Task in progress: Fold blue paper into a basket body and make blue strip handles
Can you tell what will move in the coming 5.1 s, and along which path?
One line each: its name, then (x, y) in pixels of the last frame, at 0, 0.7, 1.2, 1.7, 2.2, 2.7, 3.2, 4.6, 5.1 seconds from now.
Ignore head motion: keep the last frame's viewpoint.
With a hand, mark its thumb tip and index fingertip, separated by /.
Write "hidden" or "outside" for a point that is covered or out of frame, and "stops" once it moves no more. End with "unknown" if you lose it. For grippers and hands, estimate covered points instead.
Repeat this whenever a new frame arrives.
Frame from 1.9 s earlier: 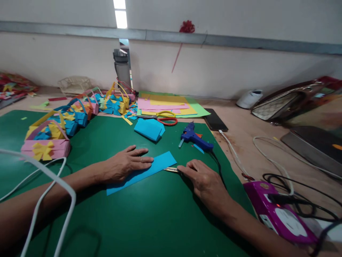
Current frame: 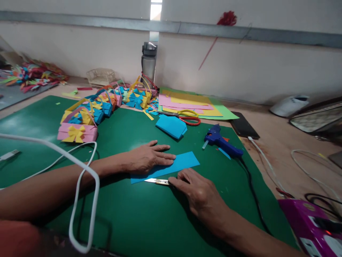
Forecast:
craft knife: (160, 181) (168, 169) (149, 132) stops
blue paper strip: (166, 168) (163, 170) (178, 165) (174, 166) (174, 168) (176, 168) (175, 171) (178, 171) (180, 164)
blue paper strip: (166, 169) (164, 172) (178, 166) (173, 169) (173, 172) (176, 172) (175, 174) (176, 173) (179, 165)
left hand: (153, 167)/(174, 164) (158, 167)/(174, 167) (164, 173)/(173, 172) (168, 174)/(173, 163) (168, 173)/(171, 163) (167, 172)/(173, 163) (165, 165)/(169, 166) (171, 176)/(169, 174) (169, 164)/(165, 168)
right hand: (185, 182)/(170, 184) (187, 173)/(174, 171) (174, 138)/(169, 132) (192, 178)/(198, 174) (194, 176)/(196, 176) (194, 177)/(189, 165) (200, 175)/(191, 168) (200, 181)/(191, 182) (212, 165)/(210, 154)

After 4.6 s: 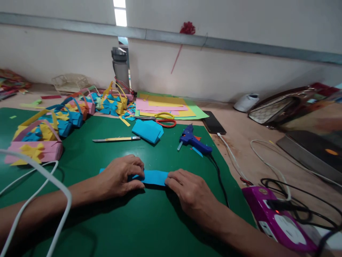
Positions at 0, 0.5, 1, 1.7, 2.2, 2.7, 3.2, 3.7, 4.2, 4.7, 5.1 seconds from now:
blue paper strip: (149, 177) (147, 170) (154, 179) (149, 184) (154, 186) (148, 164) (114, 146) (99, 147) stops
blue paper strip: (151, 178) (151, 170) (165, 176) (163, 182) (135, 222) (152, 216) (143, 210) (160, 186) (158, 182) (144, 183) (139, 182)
left hand: (145, 183)/(143, 181) (141, 171)/(136, 176) (153, 191)/(159, 178) (164, 200)/(166, 167) (166, 202)/(170, 174) (136, 168)/(153, 158) (105, 145)/(120, 138) (146, 196)/(148, 194) (153, 190)/(148, 192) (128, 185)/(126, 192) (121, 180)/(118, 187)
right hand: (173, 182)/(165, 185) (179, 166)/(178, 155) (170, 181)/(170, 177) (168, 187)/(175, 152) (172, 183)/(174, 154) (174, 176)/(165, 158) (181, 178)/(175, 184) (189, 191)/(182, 199) (167, 189)/(162, 194) (160, 188)/(159, 192) (157, 184)/(161, 195)

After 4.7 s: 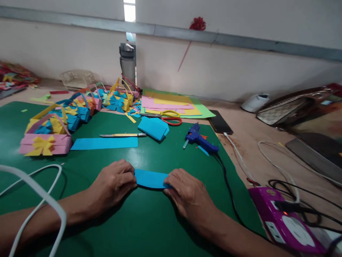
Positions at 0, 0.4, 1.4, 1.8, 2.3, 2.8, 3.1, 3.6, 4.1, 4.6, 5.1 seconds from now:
blue paper strip: (151, 179) (146, 178) (144, 174) (144, 175) (144, 175) (144, 175) (144, 176) (144, 175) (145, 175) (145, 176) (147, 176)
left hand: (135, 180)/(133, 186) (128, 175)/(125, 181) (124, 168)/(121, 177) (124, 168)/(121, 176) (124, 168)/(121, 176) (125, 169)/(120, 177) (124, 168)/(120, 177) (124, 168)/(121, 176) (125, 168)/(121, 175) (123, 171)/(142, 162) (133, 183)/(151, 177)
right hand: (167, 184)/(166, 188) (164, 180)/(167, 191) (166, 172)/(166, 183) stops

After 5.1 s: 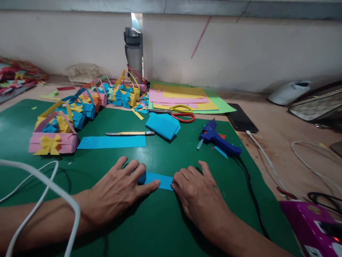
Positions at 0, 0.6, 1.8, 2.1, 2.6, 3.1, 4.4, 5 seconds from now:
left hand: (141, 187)/(160, 182) (103, 180)/(125, 176) (158, 240)/(159, 194) (160, 236)/(157, 192) (161, 232)/(155, 187) (161, 244)/(159, 189) (160, 251)/(165, 190) (161, 249)/(164, 190)
right hand: (176, 179)/(177, 188) (176, 178)/(178, 187) (184, 181)/(186, 195) (181, 180)/(183, 194) (182, 184)/(185, 194) (189, 183)/(190, 194) (194, 187)/(194, 199) (194, 186)/(196, 201)

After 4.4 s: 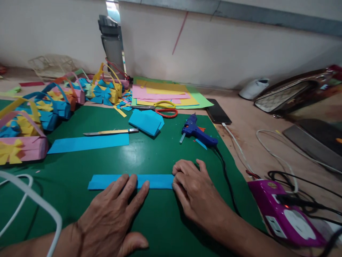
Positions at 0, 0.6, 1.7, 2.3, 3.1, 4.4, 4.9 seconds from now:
blue paper strip: (141, 181) (141, 181) (140, 180) (141, 181) (145, 180) (146, 176) (144, 173)
left hand: (146, 245)/(149, 185) (146, 243)/(148, 185) (145, 245)/(144, 189) (146, 241)/(147, 188) (162, 245)/(157, 183) (117, 212)/(110, 199) (136, 204)/(136, 173)
right hand: (177, 178)/(177, 189) (177, 178)/(179, 191) (167, 185)/(157, 178) (179, 195)/(166, 184) (170, 195)/(163, 187) (173, 197)/(162, 181) (156, 191)/(150, 181)

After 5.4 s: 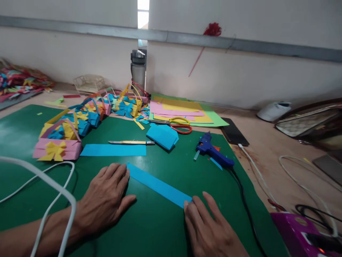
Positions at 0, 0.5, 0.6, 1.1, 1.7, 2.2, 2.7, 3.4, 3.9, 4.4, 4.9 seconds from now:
blue paper strip: (159, 186) (161, 187) (163, 185) (154, 184) (166, 201) (159, 205) (158, 208) (162, 206) (162, 203) (163, 201) (167, 200)
left hand: (134, 191)/(130, 174) (134, 185)/(130, 179) (137, 190)/(137, 187) (163, 178)/(159, 189) (157, 196)/(154, 203) (153, 197)/(140, 203) (148, 187)/(145, 191) (147, 208)/(148, 213) (154, 212)/(160, 200) (152, 200)/(150, 207) (150, 192)/(143, 202)
right hand: (191, 218)/(182, 208) (190, 211)/(187, 206) (193, 208)/(189, 208) (176, 235)/(171, 228) (190, 227)/(172, 203) (188, 222)/(170, 202) (186, 216)/(176, 208) (183, 204)/(181, 215) (185, 206)/(178, 209) (184, 201)/(183, 214) (189, 198)/(187, 211)

